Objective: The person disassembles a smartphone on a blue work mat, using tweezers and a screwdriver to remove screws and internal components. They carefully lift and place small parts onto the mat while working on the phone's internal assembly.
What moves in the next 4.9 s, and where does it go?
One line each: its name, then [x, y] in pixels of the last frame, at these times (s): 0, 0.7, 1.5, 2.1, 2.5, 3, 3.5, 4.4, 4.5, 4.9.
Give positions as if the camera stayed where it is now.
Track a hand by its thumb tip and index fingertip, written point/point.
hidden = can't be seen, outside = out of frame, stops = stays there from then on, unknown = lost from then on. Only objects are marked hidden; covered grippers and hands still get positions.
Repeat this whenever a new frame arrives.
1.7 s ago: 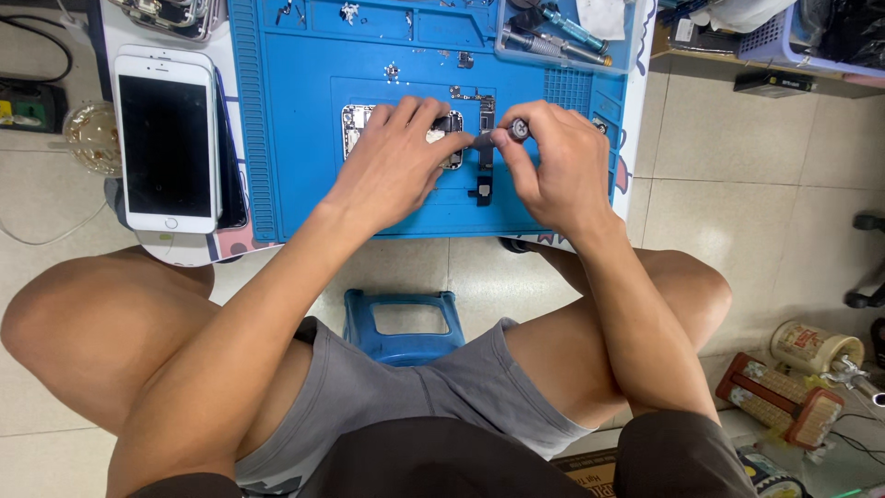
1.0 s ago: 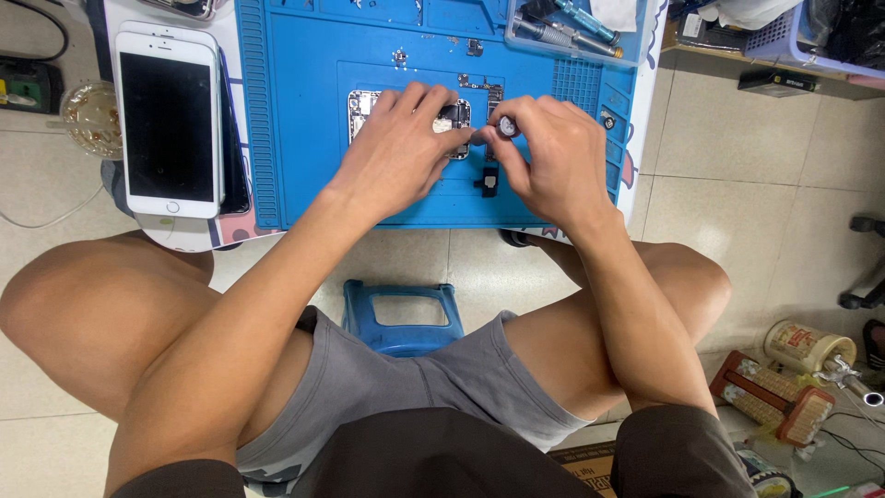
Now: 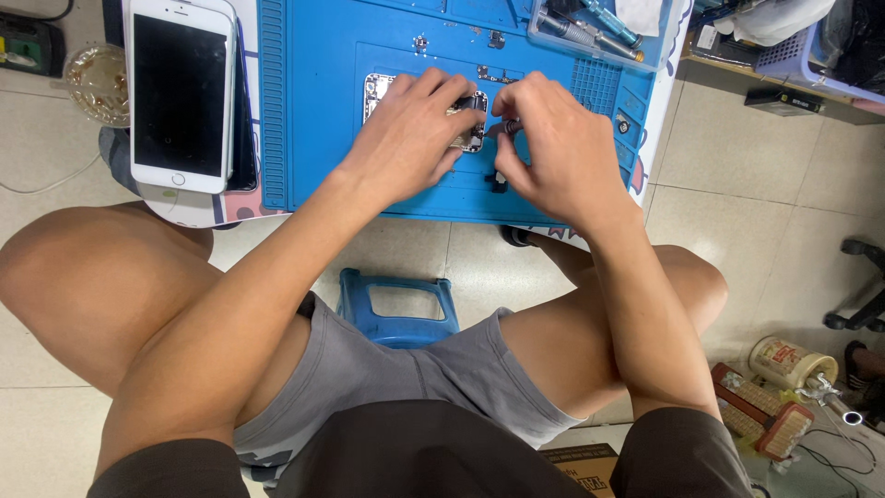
silver precision screwdriver: [506, 126] [497, 129] hidden hidden hidden [514, 133] [519, 135] outside outside [636, 0]
right hand: [508, 135]/[504, 115] [501, 107]/[507, 109] [502, 119]/[497, 115] [488, 113]/[498, 105] [510, 115]/[503, 109] [499, 123]/[501, 104] [501, 129]/[512, 120] outside outside [632, 10]/[629, 3]

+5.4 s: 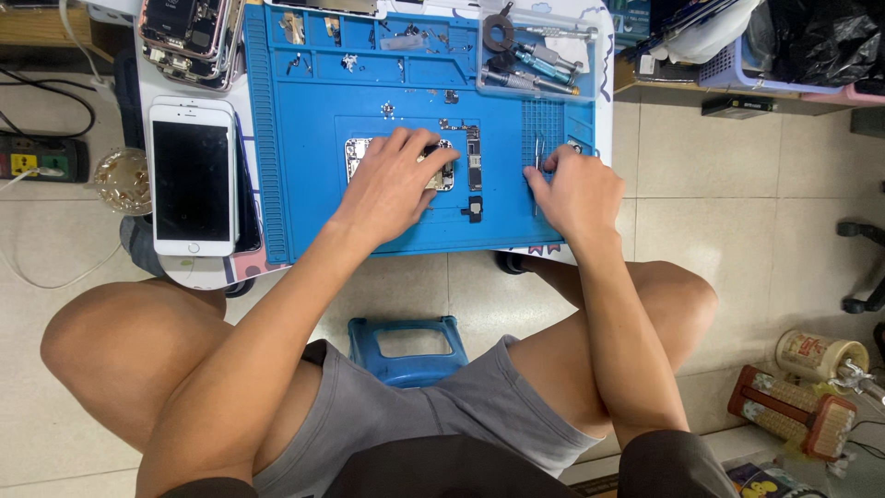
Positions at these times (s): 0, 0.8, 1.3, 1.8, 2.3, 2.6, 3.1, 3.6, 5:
curved metal tweezers: [536, 163] [484, 172] [480, 170] [480, 174] [490, 163] [492, 155] [479, 155] [476, 158] [550, 131]
tiny dark phone part: hidden hidden hidden [447, 173] [452, 161] [450, 148] [444, 148] [439, 146] [429, 145]
left hand: [428, 191]/[450, 160] [427, 192]/[442, 167] [428, 192]/[444, 158] [428, 192]/[444, 159] [446, 185]/[445, 151] [443, 158]/[445, 156] [442, 154]/[443, 151] [434, 147]/[444, 148] [423, 144]/[442, 150]
right hand: [533, 173]/[551, 174] [485, 173]/[485, 170] [484, 172]/[480, 166] [481, 173]/[481, 167] [493, 160]/[491, 159] [496, 154]/[493, 150] [481, 155]/[479, 149] [479, 154]/[472, 150] [532, 138]/[539, 138]

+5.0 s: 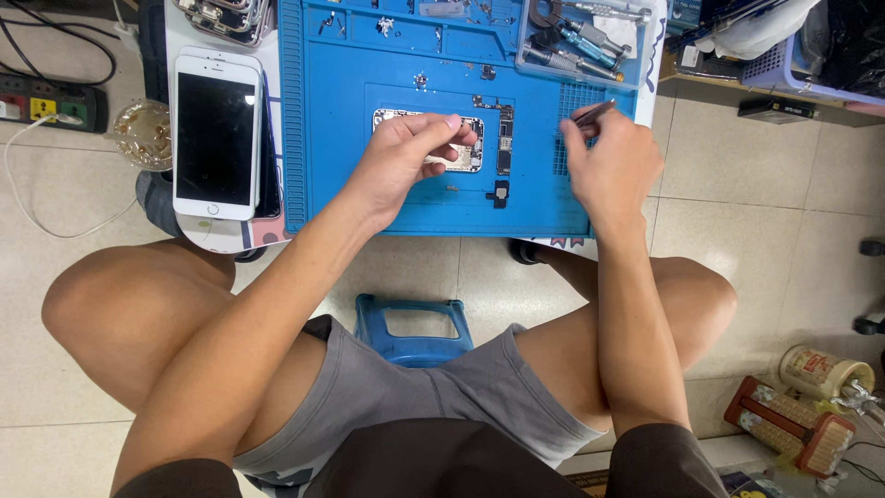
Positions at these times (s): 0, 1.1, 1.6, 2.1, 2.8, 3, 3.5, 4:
curved metal tweezers: [589, 118] [542, 161] [541, 161] [544, 158] [571, 112] [562, 107] [537, 118] [524, 147]
tiny dark phone part: [460, 122] [475, 138] [474, 138] [474, 138] [461, 118] [457, 115] [462, 126] [474, 102]
left hand: [456, 119]/[474, 128] [469, 136]/[483, 142] [470, 133]/[486, 142] [469, 135]/[485, 142] [451, 115]/[450, 112] [449, 107]/[456, 95] [457, 122]/[466, 113] [469, 88]/[484, 89]
right hand: [568, 124]/[575, 124] [495, 145]/[501, 145] [495, 143]/[498, 145] [496, 144]/[501, 144] [517, 98]/[519, 100] [509, 91]/[514, 88] [505, 84]/[504, 85] [500, 102]/[492, 103]

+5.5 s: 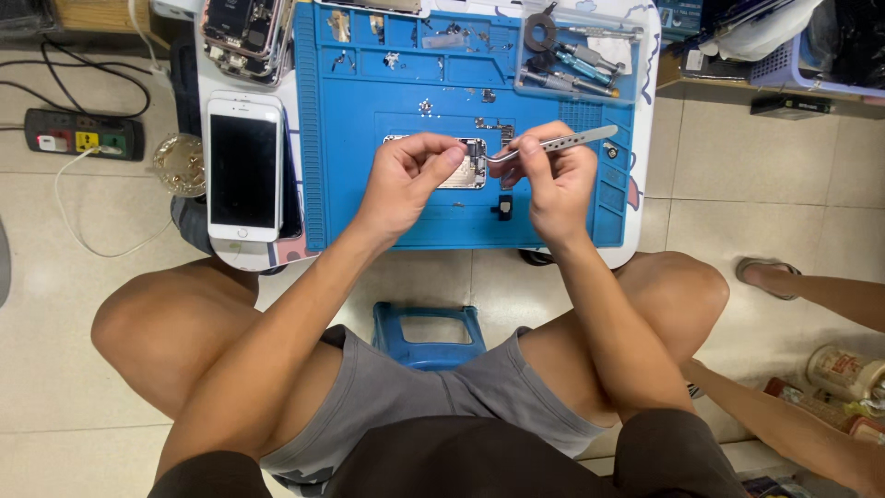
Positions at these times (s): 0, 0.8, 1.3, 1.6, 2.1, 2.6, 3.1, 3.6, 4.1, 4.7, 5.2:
curved metal tweezers: [553, 145] [536, 209] [522, 222] [515, 222] [495, 202] [502, 195] [499, 201] stops
tiny dark phone part: [465, 148] [467, 177] [465, 179] [464, 179] [455, 169] stops
left hand: [467, 149]/[469, 143] [461, 179]/[469, 170] [460, 184]/[468, 175] [460, 182]/[469, 173] [452, 173]/[458, 162] stops
right hand: [523, 137]/[510, 149] [488, 190]/[489, 193] [480, 198]/[476, 200] [481, 195]/[473, 200] [467, 175]/[458, 184] [465, 174]/[460, 182] [463, 180]/[458, 189] stops

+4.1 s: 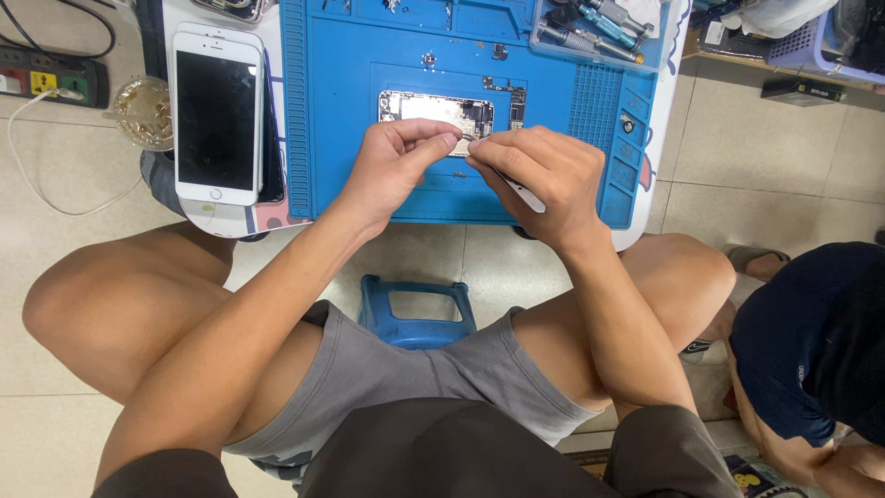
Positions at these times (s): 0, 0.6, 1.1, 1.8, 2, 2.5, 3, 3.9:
curved metal tweezers: [506, 178] [509, 178] [512, 177] [516, 170] [525, 160] [468, 216] [458, 211] [509, 189]
tiny dark phone part: [462, 136] [462, 136] [465, 133] [465, 135] [471, 132] [421, 196] [412, 192] hidden
left hand: [456, 135]/[462, 127] [456, 136]/[462, 126] [461, 131]/[466, 123] [461, 142]/[463, 127] [449, 129]/[458, 110] [365, 115]/[385, 91] [405, 114]/[411, 97] [392, 105]/[410, 88]
right hand: [479, 152]/[466, 155] [479, 148]/[464, 154] [480, 146]/[467, 155] [479, 139]/[469, 150] [480, 140]/[482, 145] [441, 207]/[439, 205] [429, 200]/[426, 196] [478, 171]/[477, 165]

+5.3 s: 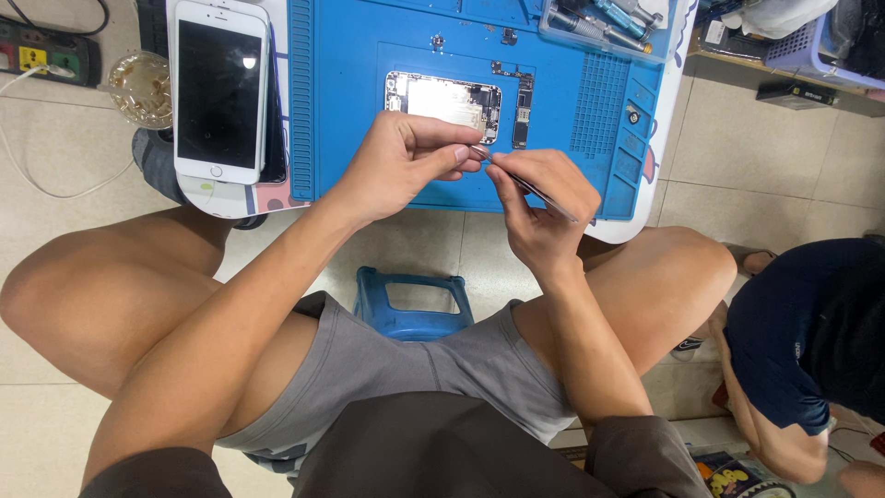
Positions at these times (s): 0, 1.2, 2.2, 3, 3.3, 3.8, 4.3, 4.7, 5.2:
curved metal tweezers: [526, 185] [492, 196] [468, 194] [437, 193] [439, 192] [504, 171] [515, 175] [513, 177] [525, 172]
left hand: [466, 154]/[481, 135] [435, 166]/[450, 147] [392, 136]/[394, 132] [400, 168]/[396, 177] [401, 166]/[391, 175] [411, 163]/[402, 168] [414, 168]/[404, 170] [412, 170]/[400, 174] [414, 157]/[403, 156]
right hand: [491, 160]/[487, 162] [457, 172]/[450, 174] [436, 181]/[434, 184] [418, 179]/[413, 180] [418, 178]/[413, 180] [472, 153]/[467, 152] [478, 153]/[475, 152] [478, 154]/[473, 153] [491, 154]/[491, 155]

